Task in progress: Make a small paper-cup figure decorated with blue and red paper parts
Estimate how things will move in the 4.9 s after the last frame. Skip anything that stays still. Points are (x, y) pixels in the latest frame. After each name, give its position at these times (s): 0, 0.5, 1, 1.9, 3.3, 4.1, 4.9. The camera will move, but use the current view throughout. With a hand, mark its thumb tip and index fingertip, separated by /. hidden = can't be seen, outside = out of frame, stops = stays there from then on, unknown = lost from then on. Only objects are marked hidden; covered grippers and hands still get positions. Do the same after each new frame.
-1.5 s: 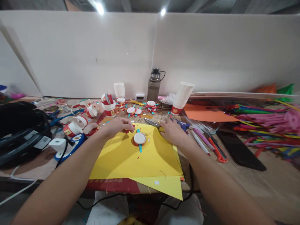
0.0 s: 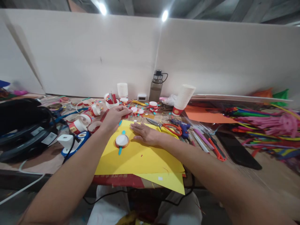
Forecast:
paper-cup figure with blue tabs: (122, 141) (122, 141) (122, 141) (122, 141) (138, 140) stops
red paper strip: hidden hidden hidden hidden (137, 115) (149, 124) (148, 125)
left hand: (134, 110)/(130, 112) (134, 113)/(131, 116) (135, 112)/(132, 114) (135, 113)/(131, 115) (140, 115)/(138, 116) (151, 126)/(148, 128) (151, 127)/(148, 128)
right hand: (134, 138)/(130, 128) (139, 147)/(133, 135) (144, 146)/(133, 139) (147, 191)/(137, 164) (139, 140)/(142, 133) (146, 129)/(144, 130) (148, 130)/(145, 132)

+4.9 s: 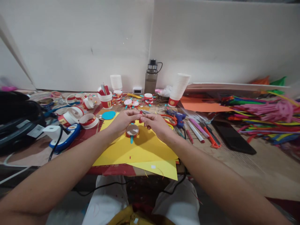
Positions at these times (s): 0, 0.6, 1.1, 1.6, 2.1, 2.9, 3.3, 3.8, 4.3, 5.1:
scissors with red and yellow handles: (167, 121) (167, 121) (167, 121) (167, 121) (167, 121) (157, 118) (156, 112) (135, 146) stops
paper-cup figure with blue tabs: (132, 131) (132, 131) (132, 131) (134, 132) (141, 126) (130, 107) (126, 104) (116, 94) (133, 107) (132, 108)
red paper strip: (142, 114) (144, 123) stops
red paper strip: (142, 114) (145, 124) stops
left hand: (143, 115)/(141, 117) (140, 118)/(136, 116) (132, 129)/(126, 131) (134, 129)/(131, 129) (142, 123)/(135, 128) (133, 103)/(131, 104) (127, 100)/(126, 101) (117, 90)/(117, 91) (137, 109)/(134, 106) (133, 110)/(132, 107)
right hand: (140, 119)/(138, 121) (146, 126)/(146, 130) (148, 120)/(148, 122) (139, 130)/(140, 132) (146, 122)/(145, 123) (162, 123)/(162, 117) (163, 118)/(164, 111) (147, 149)/(141, 141) (172, 117)/(178, 115) (173, 116)/(181, 113)

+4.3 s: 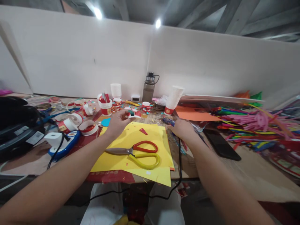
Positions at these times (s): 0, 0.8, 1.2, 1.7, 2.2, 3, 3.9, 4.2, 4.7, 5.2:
paper-cup figure with blue tabs: (133, 116) (132, 116) (137, 122) (136, 118) (135, 118) (134, 114) stops
blue hot glue gun: (171, 123) (171, 122) (175, 116) (173, 104) (171, 106) (168, 108) stops
left hand: (136, 118)/(134, 115) (133, 118)/(131, 115) (135, 124)/(136, 120) (134, 121)/(136, 119) (137, 119)/(134, 117) (131, 116)/(136, 115) (132, 117)/(136, 116) stops
right hand: (168, 125)/(173, 124) (169, 124)/(176, 122) (174, 122)/(179, 117) (169, 115)/(169, 112) (165, 117)/(166, 114) (162, 122)/(160, 123) (162, 123)/(161, 124) (162, 123)/(161, 124) (162, 123)/(159, 120) (162, 124)/(159, 116)

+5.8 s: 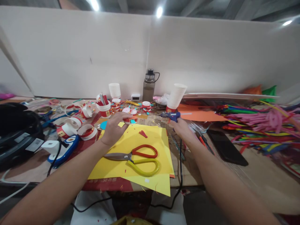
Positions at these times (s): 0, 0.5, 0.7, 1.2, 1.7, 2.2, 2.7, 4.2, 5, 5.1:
paper-cup figure with blue tabs: (129, 119) (129, 119) (130, 119) (132, 121) (133, 122) (133, 123) (133, 125) (135, 127) stops
blue hot glue gun: (173, 116) (168, 127) stops
red paper strip: (143, 134) (143, 134) (143, 134) (143, 132) (143, 132) (144, 131) (143, 127) (141, 125) stops
left hand: (129, 121)/(132, 118) (129, 121)/(130, 116) (130, 121)/(129, 117) (133, 123)/(132, 120) (133, 124)/(131, 122) (134, 125)/(132, 121) (133, 126)/(134, 122) (132, 127)/(136, 125) stops
right hand: (170, 120)/(170, 122) (156, 127)/(155, 126) (143, 135)/(143, 132) (144, 133)/(142, 134) (145, 135)/(142, 134) (147, 132)/(145, 133) (149, 129)/(146, 130) (145, 127)/(143, 128) stops

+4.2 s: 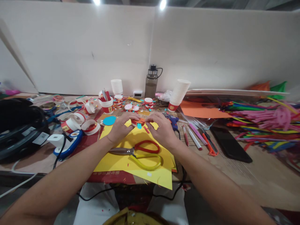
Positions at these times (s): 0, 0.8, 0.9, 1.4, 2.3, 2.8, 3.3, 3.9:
left hand: (135, 122)/(139, 120) (135, 123)/(140, 121) (135, 123)/(140, 121) (134, 123)/(139, 120) (139, 125)/(140, 121) stops

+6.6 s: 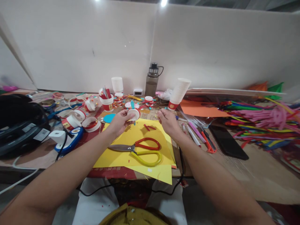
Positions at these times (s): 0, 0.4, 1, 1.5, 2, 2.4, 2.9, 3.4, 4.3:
blue hot glue gun: (176, 117) (173, 115) (171, 114) (174, 100) (162, 105) (159, 108) stops
left hand: (136, 113)/(133, 112) (134, 114)/(132, 109) (133, 118)/(135, 114) (128, 115)/(133, 111) (129, 114)/(134, 112) stops
right hand: (158, 111)/(161, 119) (161, 110)/(167, 115) (170, 119)/(169, 118) (168, 108)/(169, 104) (158, 115)/(157, 106) (157, 117)/(155, 109) (156, 118)/(153, 110) stops

